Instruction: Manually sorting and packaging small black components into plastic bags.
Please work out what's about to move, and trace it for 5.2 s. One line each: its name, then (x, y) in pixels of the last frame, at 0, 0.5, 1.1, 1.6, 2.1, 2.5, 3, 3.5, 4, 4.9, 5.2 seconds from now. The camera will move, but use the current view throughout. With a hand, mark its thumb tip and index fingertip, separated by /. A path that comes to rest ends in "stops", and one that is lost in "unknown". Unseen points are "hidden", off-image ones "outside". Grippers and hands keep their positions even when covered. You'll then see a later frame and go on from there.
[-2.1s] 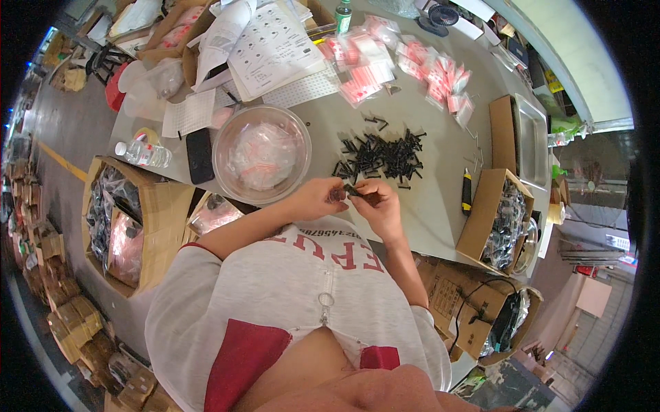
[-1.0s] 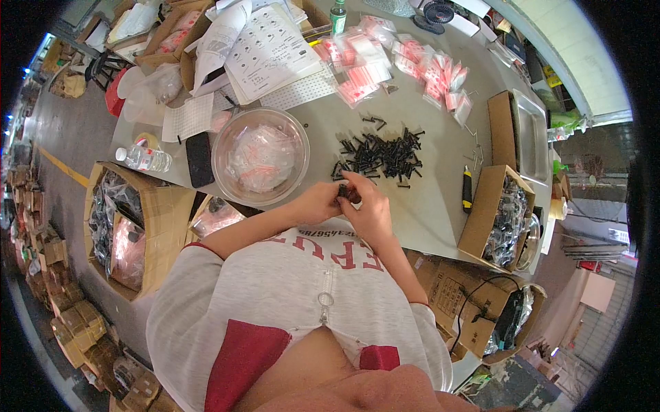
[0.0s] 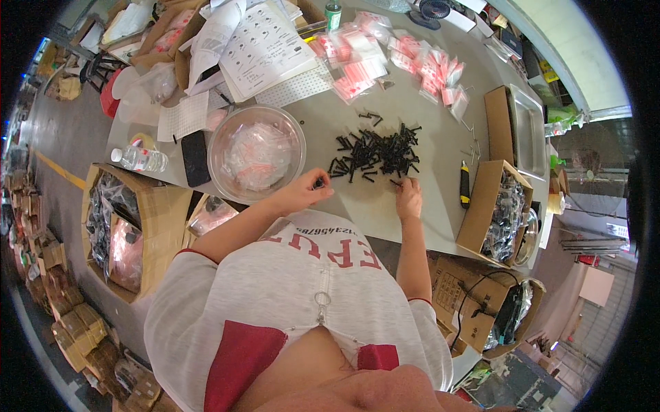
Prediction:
small clear zip bag: (319, 184) (317, 187) (320, 188) (321, 192) (325, 196) (325, 198) (328, 203) (345, 195) (342, 198) (346, 190) (347, 191)
bunch of black screws: (397, 183) (381, 183) (370, 180) (366, 184) (340, 197) (338, 199) hidden hidden hidden hidden hidden
left hand: (333, 193)/(327, 188) (331, 196)/(326, 189) (333, 198)/(329, 191) (334, 204)/(329, 194) (334, 209)/(331, 195) (334, 210)/(343, 191) (337, 222)/(341, 204) (340, 198)/(346, 187) (342, 193)/(344, 186) (344, 203)/(348, 194) (344, 199)/(345, 193)
right hand: (401, 187)/(403, 182) (383, 186)/(385, 177) (373, 185)/(376, 177) (364, 189)/(369, 183) (337, 200)/(338, 194) (333, 204)/(331, 189) (341, 212)/(334, 201) (352, 200)/(354, 193) (348, 199)/(353, 189) (353, 196)/(357, 179) (356, 195)/(358, 184)

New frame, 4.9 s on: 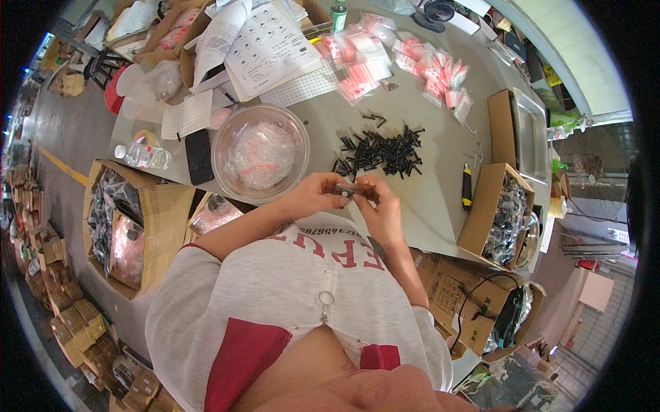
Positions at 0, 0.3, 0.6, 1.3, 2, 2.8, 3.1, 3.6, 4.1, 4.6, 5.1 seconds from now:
small clear zip bag: (349, 191) (350, 192) (348, 195) (348, 201) (449, 189) hidden hidden hidden hidden hidden hidden
small clear zip bag: hidden hidden hidden hidden hidden (290, 150) (308, 160) (319, 174) (334, 191) stops
bunch of black screws: hidden hidden hidden hidden hidden (366, 182) (371, 174) (371, 171) (356, 179) (343, 182) (334, 184)
left hand: (347, 203)/(351, 194) (347, 199)/(348, 194) (343, 191)/(344, 188) (343, 197)/(343, 196) (310, 151)/(307, 147) (293, 149)/(291, 144) (310, 156)/(310, 157) (322, 175)/(322, 173) (336, 194)/(337, 190) (344, 206)/(351, 191) (346, 199)/(350, 190)
right hand: (355, 196)/(360, 179) (359, 195)/(361, 184) (359, 196)/(358, 189) (357, 200)/(359, 195) (456, 200)/(460, 196) (364, 184)/(367, 175) (376, 179)/(376, 170) (378, 176)/(376, 171) (352, 184)/(355, 169) (341, 189)/(348, 172) (338, 189)/(335, 179)

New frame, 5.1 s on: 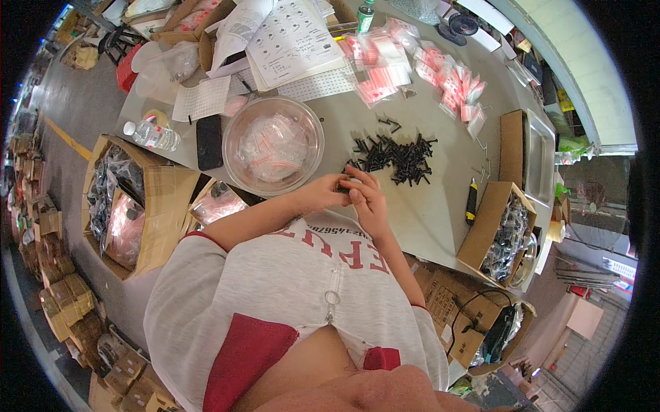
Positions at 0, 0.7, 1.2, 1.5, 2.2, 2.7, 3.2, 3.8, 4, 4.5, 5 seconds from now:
small clear zip bag: (341, 186) (324, 176) (328, 184) (339, 188) (340, 190) (346, 194) (345, 199) (346, 200) (343, 204) (349, 201) (359, 191)
bunch of black screws: hidden (348, 168) (358, 175) (357, 180) (351, 193) hidden hidden hidden hidden hidden hidden
left hand: (355, 201)/(360, 192) (337, 186)/(332, 182) (340, 198)/(336, 188) (348, 202)/(350, 190) (349, 207)/(358, 191) (359, 211)/(358, 197) (357, 221)/(371, 205) (356, 224)/(373, 199) (352, 229)/(374, 198) (354, 222)/(370, 204) (357, 202)/(364, 190)
right hand: (349, 190)/(346, 179) (353, 180)/(352, 172) (351, 180)/(358, 164) (349, 185)/(349, 171) (348, 200)/(348, 184) (357, 197)/(362, 189) (360, 208)/(358, 194) (356, 205)/(353, 195) (356, 208)/(353, 199) (361, 206)/(363, 195) (370, 197)/(376, 187)

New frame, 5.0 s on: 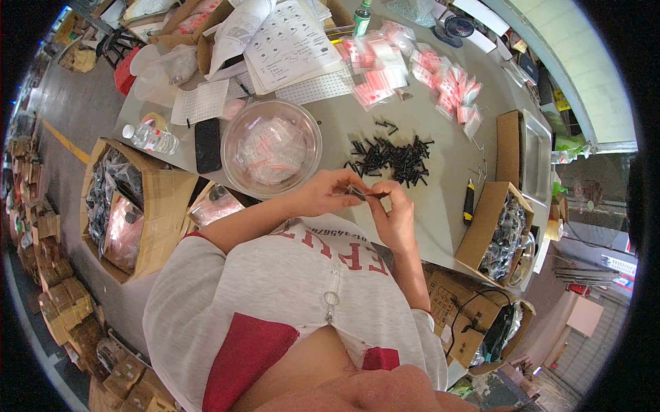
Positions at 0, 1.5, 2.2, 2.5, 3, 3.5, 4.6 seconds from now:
small clear zip bag: hidden hidden (290, 152) (295, 157) (332, 180) (339, 189) (321, 184)
bunch of black screws: hidden hidden (371, 175) (370, 176) (360, 179) (343, 187) hidden
left hand: (356, 204)/(363, 192) (289, 167)/(290, 162) (290, 152)/(294, 146) (297, 153)/(295, 156) (341, 193)/(341, 183) (352, 207)/(357, 194) (333, 198)/(330, 189)
right hand: (369, 198)/(374, 189) (417, 194)/(419, 189) (373, 181)/(373, 173) (371, 181)/(373, 178) (356, 186)/(368, 174) (345, 195)/(351, 185) (346, 178)/(349, 173)

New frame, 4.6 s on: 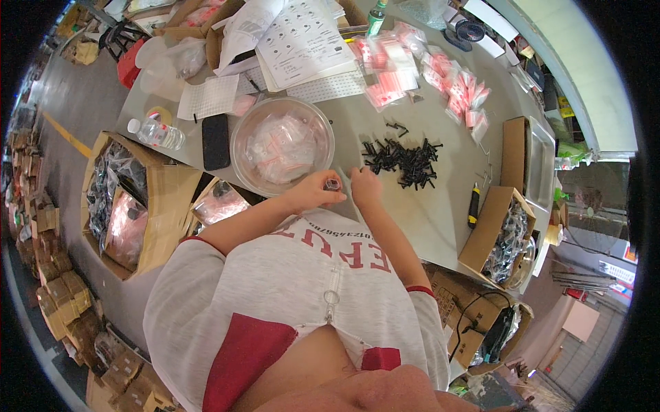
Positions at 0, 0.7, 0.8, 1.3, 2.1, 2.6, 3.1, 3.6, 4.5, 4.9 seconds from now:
small clear zip bag: (332, 184) (344, 186) (344, 187) (348, 190) (365, 196) (367, 200) hidden hidden hidden hidden
small clear zip bag: hidden hidden hidden hidden hidden hidden hidden (312, 162) (338, 181) (348, 189)
bunch of black screws: hidden hidden hidden hidden hidden hidden hidden hidden (387, 172) (377, 181)
left hand: (344, 198)/(341, 190) (356, 202)/(367, 188) (356, 202)/(369, 187) (360, 207)/(367, 192) (360, 198)/(364, 192) (357, 193)/(357, 189) (300, 165)/(303, 158) (313, 161)/(310, 158) (351, 194)/(345, 184) (357, 204)/(356, 195)
right hand: (354, 178)/(357, 174) (352, 188)/(349, 178) (357, 186)/(355, 176) (358, 201)/(355, 190) (369, 201)/(374, 195) (385, 200)/(385, 195) (423, 192)/(428, 189) (380, 173)/(386, 172) (389, 177)/(390, 172) (370, 186)/(370, 179)

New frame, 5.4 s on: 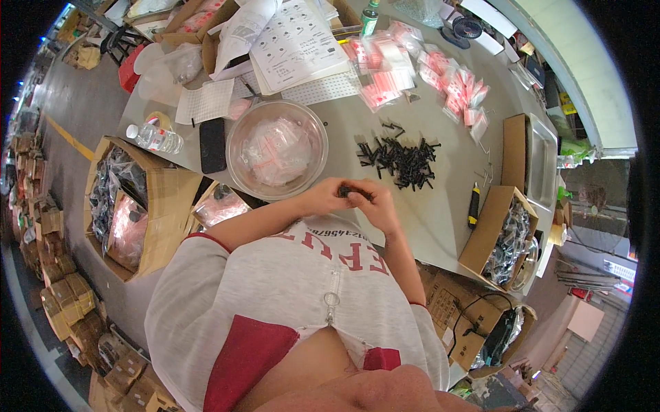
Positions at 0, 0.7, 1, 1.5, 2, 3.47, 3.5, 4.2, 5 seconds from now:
small clear zip bag: (343, 192) (335, 186) (335, 188) (337, 187) (340, 187) (359, 202) (362, 202) (352, 198) (361, 201)
bunch of black screws: hidden (362, 149) (355, 158) (345, 183) hidden hidden hidden hidden hidden
left hand: (358, 206)/(364, 193) (350, 196)/(343, 192) (347, 200)/(344, 193) (349, 198)/(353, 186) (350, 203)/(351, 191) (354, 191)/(358, 184) (353, 188)/(357, 182) (351, 190)/(352, 186) (351, 200)/(351, 198)
right hand: (351, 194)/(348, 184) (364, 159)/(365, 158) (356, 162)/(359, 159) (345, 184)/(343, 181) (342, 197)/(348, 180) (368, 199)/(371, 195) (372, 197)/(374, 194) (361, 197)/(362, 194) (361, 205)/(363, 199)

